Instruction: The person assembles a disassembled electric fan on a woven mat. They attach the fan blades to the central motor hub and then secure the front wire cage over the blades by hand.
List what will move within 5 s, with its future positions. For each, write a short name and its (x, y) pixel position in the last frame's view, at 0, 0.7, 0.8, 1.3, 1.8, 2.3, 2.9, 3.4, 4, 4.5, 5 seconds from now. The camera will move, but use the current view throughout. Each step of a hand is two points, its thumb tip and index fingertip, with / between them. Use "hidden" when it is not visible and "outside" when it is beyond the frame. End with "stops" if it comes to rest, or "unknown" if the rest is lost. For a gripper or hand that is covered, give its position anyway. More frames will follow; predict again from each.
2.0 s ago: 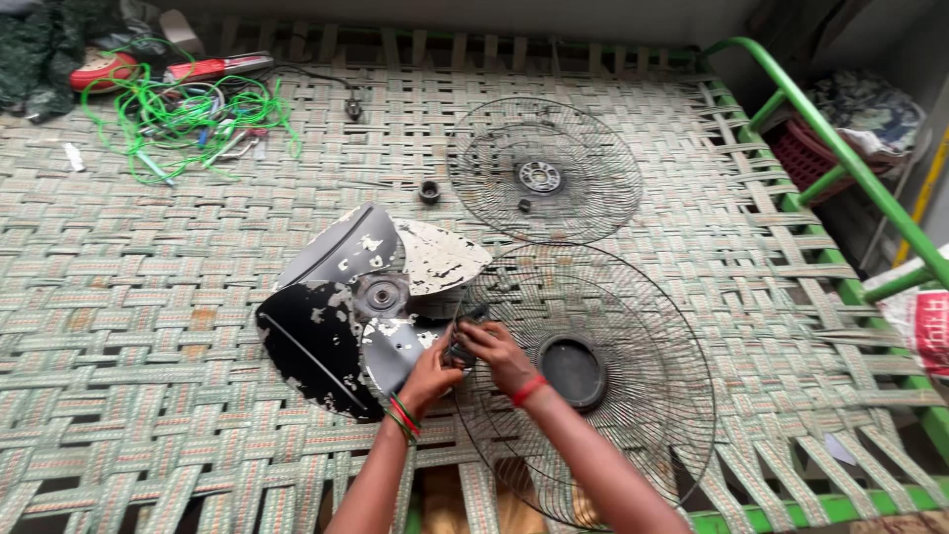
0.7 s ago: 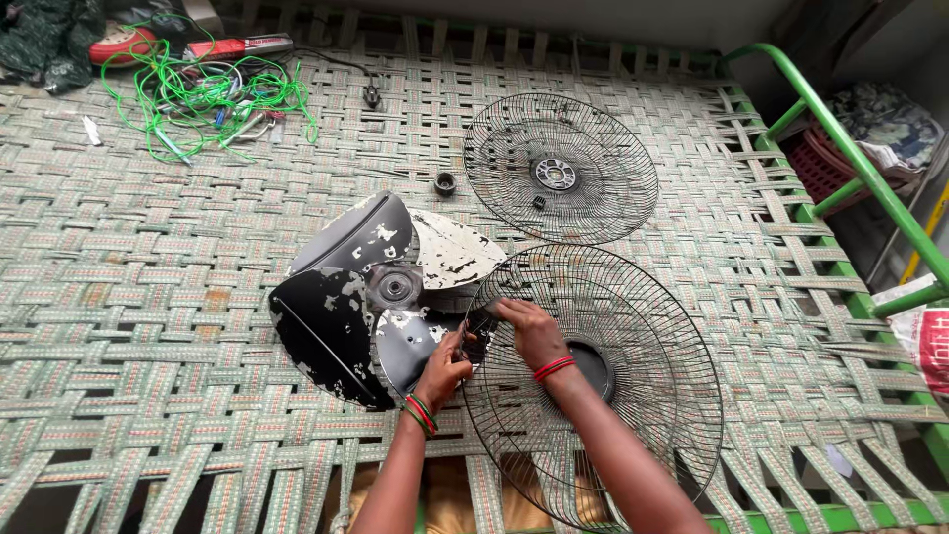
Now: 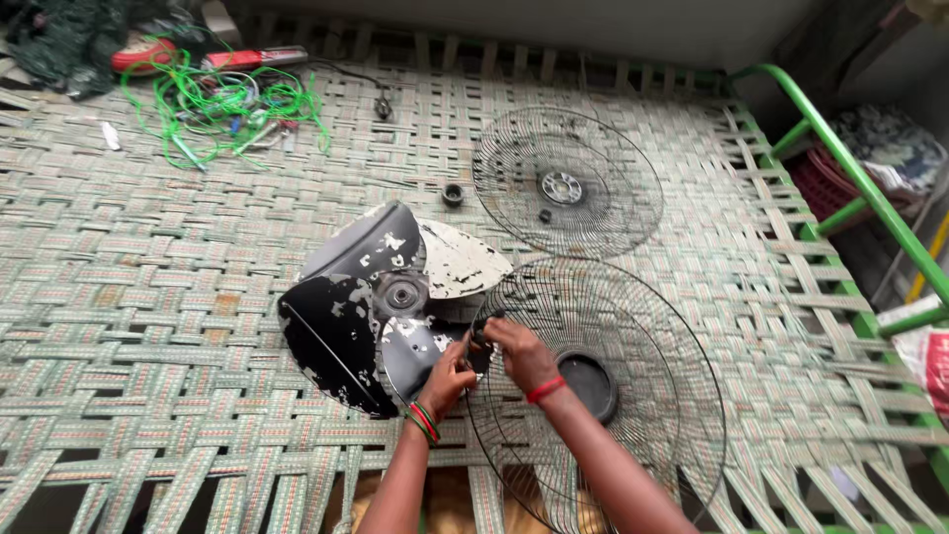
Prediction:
small dark scrubbing rag: (482, 332) (532, 366) (511, 349) (536, 366) (534, 371) (514, 371) (531, 378) (520, 381) (539, 384) (516, 388) (506, 386)
right hand: (506, 344)/(489, 329) (553, 366)/(525, 364) (537, 353)/(509, 340) (560, 374)/(535, 364) (558, 379)/(529, 369) (545, 382)/(509, 372) (555, 384)/(524, 379) (551, 391)/(515, 383) (552, 390)/(530, 385) (546, 396)/(519, 390) (538, 395)/(505, 386)

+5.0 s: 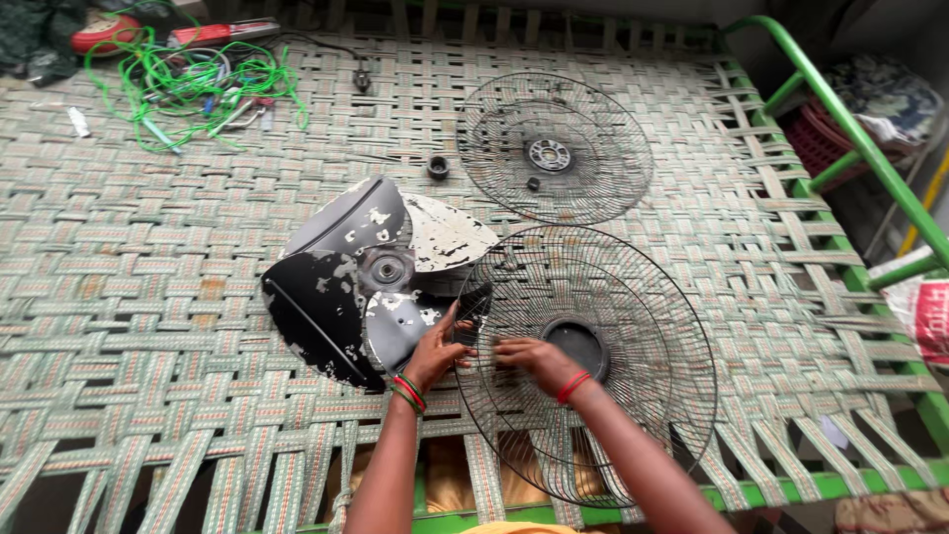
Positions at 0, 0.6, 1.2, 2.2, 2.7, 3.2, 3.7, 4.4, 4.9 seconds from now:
black wire fan cage with solid black center cap: (574, 353) (581, 355) (555, 336) (557, 338) (558, 339) (558, 337) (562, 338) stops
small dark scrubbing rag: (500, 356) (510, 354) (497, 328) (447, 319) (455, 318) (460, 312) (471, 324) (453, 350) (454, 347)
left hand: (464, 348)/(454, 301) (466, 358)/(456, 306) (439, 316)/(441, 285) (455, 337)/(444, 281) (458, 339)/(464, 303) (455, 324)/(458, 300) (457, 325)/(455, 299) (452, 328)/(453, 296) (455, 325)/(457, 291)
right hand: (532, 363)/(498, 356) (525, 363)/(503, 354) (527, 342)/(496, 330) (471, 329)/(445, 320) (481, 327)/(456, 316) (498, 329)/(463, 320) (513, 335)/(480, 330) (490, 361)/(452, 357) (485, 357)/(449, 344)

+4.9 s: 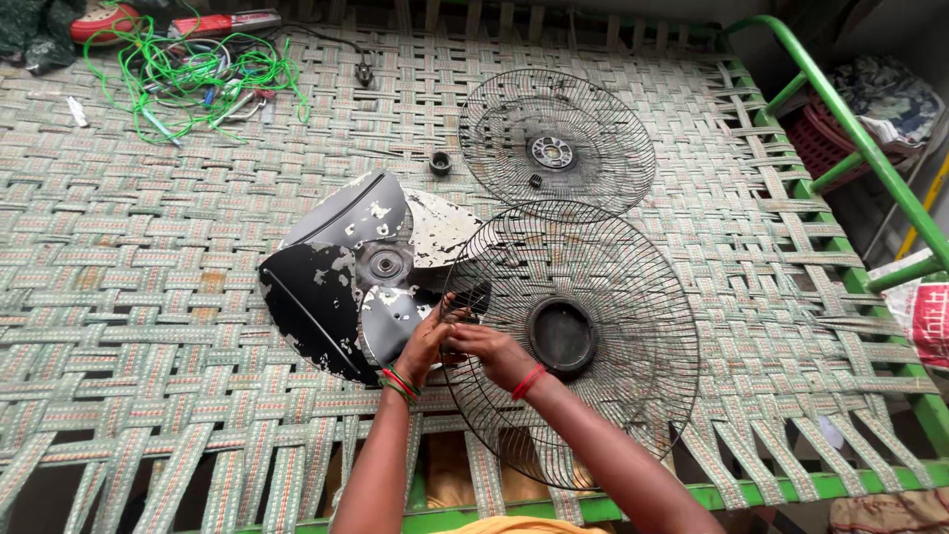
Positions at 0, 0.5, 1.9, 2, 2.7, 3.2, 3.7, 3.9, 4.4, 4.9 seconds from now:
small dark scrubbing rag: (452, 343) (453, 347) (460, 310) (445, 302) (461, 322) (451, 332) (444, 337) (513, 336) (503, 340) (475, 344)
left hand: (454, 320)/(456, 286) (454, 318)/(448, 292) (469, 336)/(467, 297) (449, 331)/(454, 291) (437, 307)/(436, 282) stops
right hand: (484, 352)/(448, 340) (490, 352)/(458, 349) (485, 321)/(460, 304) (479, 324)/(449, 312) (498, 339)/(468, 332) (493, 357)/(458, 337) (474, 346)/(440, 338) (526, 344)/(502, 338) (519, 348)/(495, 345) (508, 350)/(479, 351)

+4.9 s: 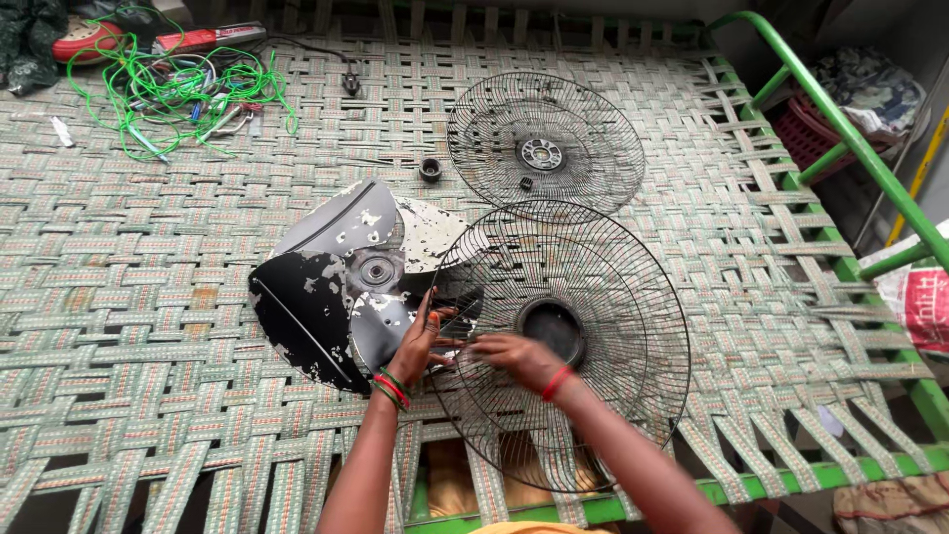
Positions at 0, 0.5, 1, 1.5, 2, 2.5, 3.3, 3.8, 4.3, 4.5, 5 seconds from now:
small dark scrubbing rag: (472, 352) (454, 343) (449, 341) (510, 332) (459, 325) (445, 325) (511, 330) (502, 333) (502, 332) (445, 322) (479, 322)
left hand: (432, 313)/(430, 289) (432, 314)/(430, 289) (436, 315)/(431, 289) (461, 357)/(438, 315) (441, 341)/(439, 296) (442, 355)/(432, 294) (445, 355)/(429, 290) (448, 353)/(429, 293) stops
right hand: (505, 357)/(475, 359) (493, 354)/(463, 355) (485, 356)/(454, 353) (531, 337)/(504, 330) (500, 334)/(465, 328) (487, 333)/(447, 325) (529, 331)/(501, 330) (505, 335)/(487, 332) (515, 336)/(494, 336) (480, 331)/(448, 324) (512, 325)/(478, 327)

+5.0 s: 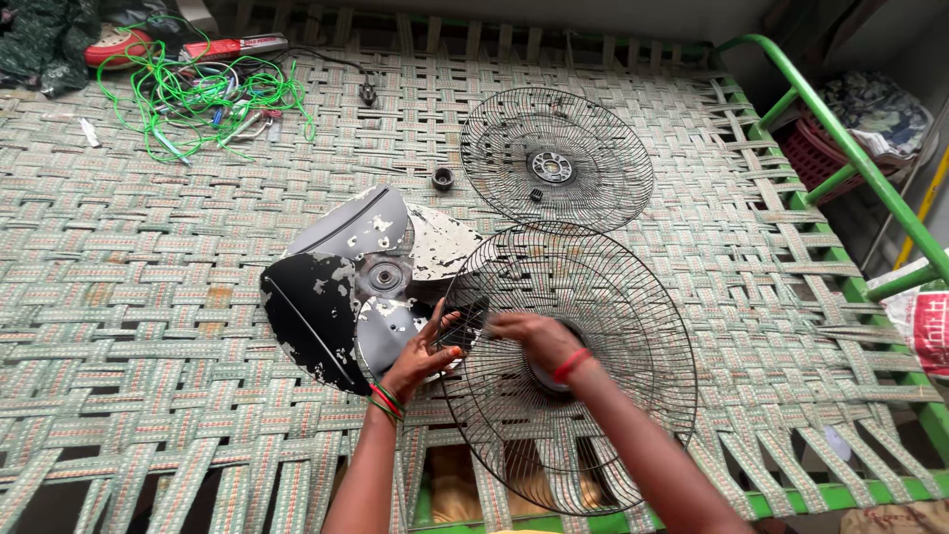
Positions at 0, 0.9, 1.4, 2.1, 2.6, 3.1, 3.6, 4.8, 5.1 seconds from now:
black wire fan cage with solid black center cap: (559, 359) (575, 364) (578, 368) (557, 359) stops
small dark scrubbing rag: (489, 328) (477, 334) (500, 308) (496, 305) (505, 321) (468, 293) (457, 290) (496, 326) (451, 309)
left hand: (458, 350)/(441, 299) (462, 349)/(427, 308) (470, 352)/(467, 302) (453, 336)/(446, 287) (453, 357)/(441, 290) stops
right hand: (522, 332)/(489, 332) (500, 354)/(475, 341) (535, 321)/(517, 304) (520, 314)/(504, 301) (522, 324)/(495, 316) (486, 304)/(474, 290) (469, 301)/(456, 281) (513, 333)/(492, 330) (474, 324)/(448, 314)

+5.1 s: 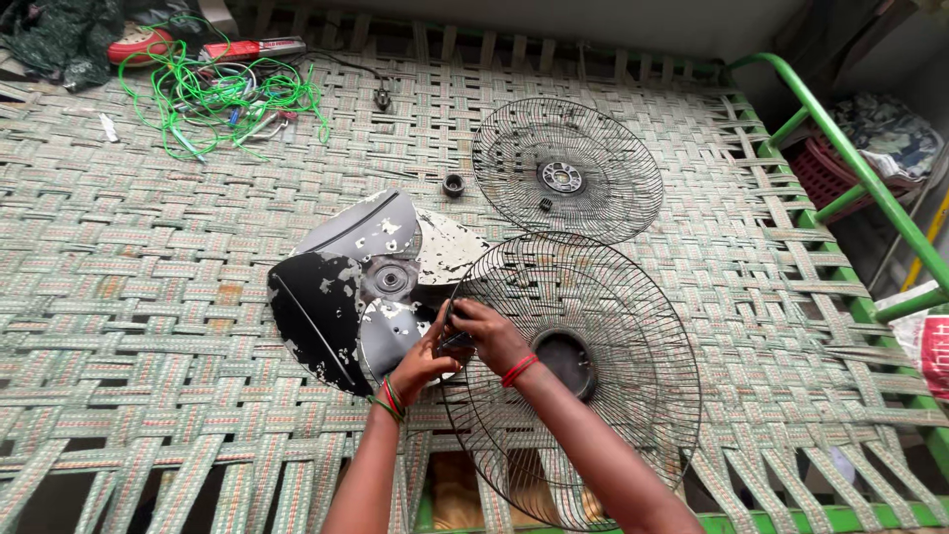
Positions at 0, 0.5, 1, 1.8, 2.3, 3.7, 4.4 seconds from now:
small dark scrubbing rag: (458, 314) (462, 310) (506, 330) (457, 330) (453, 330) (517, 355) (496, 329)
right hand: (480, 330)/(455, 319) (496, 324)/(467, 317) (525, 335)/(499, 331) (477, 344)/(448, 338) (479, 342)/(450, 338) (528, 358)/(510, 360) (526, 343)/(498, 330)

